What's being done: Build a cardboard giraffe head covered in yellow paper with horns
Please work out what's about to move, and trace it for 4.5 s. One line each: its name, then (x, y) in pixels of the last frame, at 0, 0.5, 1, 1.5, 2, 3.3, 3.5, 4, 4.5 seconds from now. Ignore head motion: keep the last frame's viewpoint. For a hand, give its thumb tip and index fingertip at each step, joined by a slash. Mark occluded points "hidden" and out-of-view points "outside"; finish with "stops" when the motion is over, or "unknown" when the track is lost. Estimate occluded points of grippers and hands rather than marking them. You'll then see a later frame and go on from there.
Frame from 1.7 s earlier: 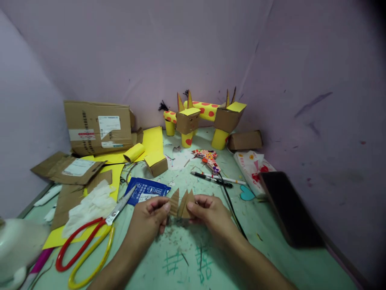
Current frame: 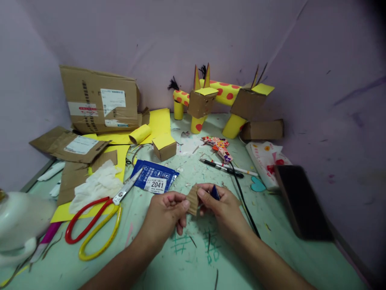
ribbed cardboard triangle: (192, 201) (192, 193) (182, 188) (189, 194) (188, 194) (185, 206) stops
brown cardboard offcut: (195, 198) (196, 189) (198, 188) (192, 196) (190, 196) (185, 210) (185, 211) (186, 210) (187, 208)
blue-backed cardboard offcut: (215, 193) (215, 193) (220, 189) (212, 195) (209, 198) (207, 201) (208, 202) (205, 210) (206, 209)
left hand: (193, 200)/(190, 204) (186, 194)/(185, 199) (182, 193)/(177, 194) (189, 197)/(187, 199) (190, 202)/(184, 201) (192, 202)/(191, 208) (191, 202)/(189, 207) (189, 200)/(186, 203) (187, 199)/(187, 203)
right hand: (196, 190)/(194, 191) (195, 194)/(196, 197) (199, 188)/(197, 185) (192, 195)/(196, 196) (191, 196)/(195, 195) (187, 204)/(192, 212) (187, 205)/(191, 214) (188, 210)/(189, 211) (189, 208)/(190, 210)

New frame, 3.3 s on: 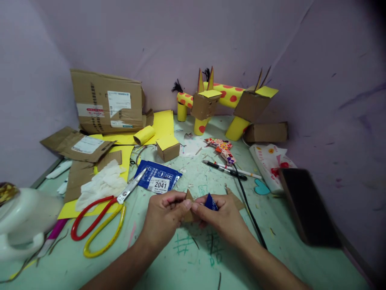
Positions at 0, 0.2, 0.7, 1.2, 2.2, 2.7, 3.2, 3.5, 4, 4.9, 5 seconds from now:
ribbed cardboard triangle: (188, 206) (188, 207) (188, 209) (189, 208) (197, 199) (201, 194) (201, 194) (201, 194) (198, 187) (185, 185) (189, 187)
small cardboard triangle: (235, 200) (235, 200) (235, 200) (235, 200) (235, 200) (235, 200) (235, 200) (235, 200) (224, 187) (208, 189) (205, 191)
brown cardboard offcut: (188, 211) (188, 212) (189, 211) (190, 208) (185, 194) (172, 187) (181, 210) (186, 228) stops
blue-backed cardboard offcut: (210, 202) (211, 204) (207, 211) (208, 210) (226, 183) (210, 186) (240, 179) (224, 233) stops
left hand: (195, 202)/(195, 208) (194, 202)/(192, 207) (192, 200)/(189, 204) (190, 200)/(190, 203) (191, 185)/(188, 188) (181, 180)/(182, 184) (193, 197)/(191, 204) (200, 201)/(190, 213) (201, 195)/(198, 197) (190, 194)/(190, 200) (192, 196)/(191, 206)
right hand: (190, 204)/(195, 213) (190, 206)/(194, 215) (191, 210)/(192, 211) (192, 208)/(194, 210) (227, 175)/(221, 170) (213, 182)/(211, 178) (243, 178)/(235, 172) (236, 196)/(229, 196) (225, 191)/(227, 192) (205, 195)/(209, 191) (202, 195)/(207, 193)

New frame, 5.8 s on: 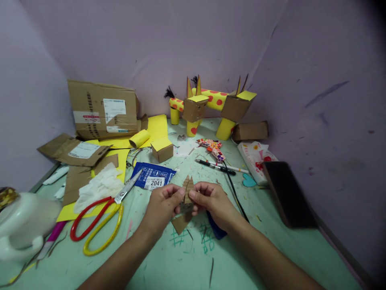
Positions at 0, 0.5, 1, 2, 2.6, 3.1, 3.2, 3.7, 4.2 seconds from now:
ribbed cardboard triangle: (186, 188) (161, 170) (151, 166) hidden (169, 256) (171, 212) (171, 208) (177, 201) (187, 185)
small cardboard triangle: (190, 190) (160, 171) (148, 168) hidden (169, 258) (170, 213) (170, 208) (175, 201) (187, 184)
brown cardboard offcut: (181, 222) (182, 222) (208, 198) (252, 213) (241, 175) (234, 165) (234, 164) (229, 155) (229, 155)
blue-backed cardboard offcut: (217, 227) (217, 227) (217, 227) (245, 221) (233, 177) (235, 168) (235, 166) (236, 158) (236, 158)
left hand: (189, 190)/(185, 201) (163, 173)/(159, 177) (153, 170)/(151, 173) (206, 237)/(213, 238) (166, 251)/(168, 254) unknown
right hand: (187, 191)/(192, 197) (192, 228)/(181, 216) (208, 206)/(204, 202) (245, 224)/(249, 220) (236, 176)/(237, 175) (226, 152)/(225, 150) (215, 153)/(213, 153) (179, 186)/(182, 192) (194, 169)/(191, 182)

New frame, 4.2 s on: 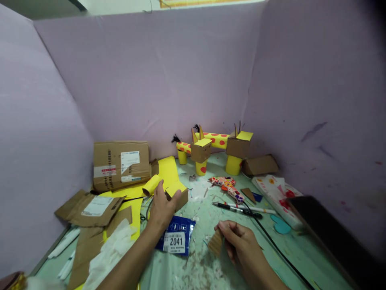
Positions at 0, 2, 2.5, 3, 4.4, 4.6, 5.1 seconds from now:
ribbed cardboard triangle: (216, 242) hidden hidden hidden hidden (230, 257) (230, 257)
small cardboard box with yellow top: (177, 196) (216, 240) (213, 239) (217, 238) (217, 249) (206, 240) (203, 238)
left hand: (178, 190)/(165, 180) (212, 245)/(199, 213) (207, 253)/(210, 237) (210, 254)/(214, 240) (214, 247)/(196, 223) (203, 235)/(187, 222) (198, 233)/(186, 222)
right hand: (219, 220)/(218, 236) (217, 242)/(211, 226) (216, 253)/(210, 224) (216, 232)/(210, 228) (218, 229)/(212, 230) (235, 206)/(233, 201) (255, 200)/(254, 196)

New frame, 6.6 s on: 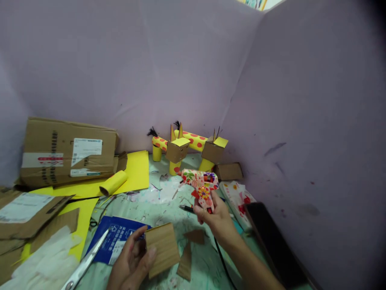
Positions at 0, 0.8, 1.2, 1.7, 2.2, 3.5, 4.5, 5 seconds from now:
small cardboard box with yellow top: (162, 249) (166, 254) (161, 252) (160, 253) (159, 253) (159, 252) (160, 258) (158, 263)
floral hot glue gun: (202, 185) (206, 209) (199, 238) (199, 241) (200, 241) (208, 229) (202, 230) (199, 250)
left hand: (156, 242)/(147, 229) (157, 254)/(150, 228) (159, 256)/(148, 230) (161, 263)/(148, 231) (161, 264)/(149, 231) (160, 260)/(147, 230) (155, 262)/(147, 233) (145, 246)/(151, 241)
right hand: (195, 206)/(198, 196) (205, 232)/(200, 226) (204, 261)/(193, 238) (205, 266)/(194, 237) (205, 265)/(196, 241) (210, 253)/(204, 244) (204, 254)/(196, 235) (205, 275)/(189, 241)

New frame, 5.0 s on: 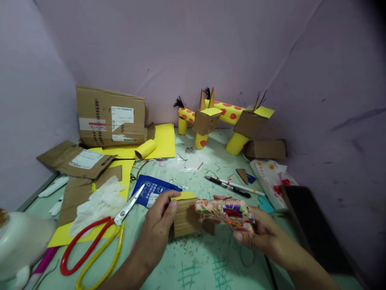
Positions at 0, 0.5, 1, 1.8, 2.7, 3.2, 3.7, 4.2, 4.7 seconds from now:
small cardboard box with yellow top: (186, 213) (184, 217) (183, 221) (185, 221) (187, 221) (187, 233) (183, 231) (194, 220) (199, 221)
floral hot glue gun: (226, 213) (224, 217) (227, 223) (224, 226) (228, 219) (245, 178) (219, 159) stops
left hand: (176, 199)/(180, 197) (173, 198)/(176, 198) (177, 206)/(178, 199) (178, 209)/(183, 200) (179, 208)/(183, 204) (190, 248)/(184, 196) (170, 253)/(181, 199) (195, 226)/(179, 191) (179, 226)/(185, 215)
right hand: (232, 232)/(216, 204) (230, 238)/(216, 205) (236, 242)/(222, 215) (229, 243)/(215, 214) (234, 234)/(221, 215) (245, 194)/(251, 200) (220, 159)/(222, 158) (205, 234)/(201, 190) (208, 233)/(206, 193)

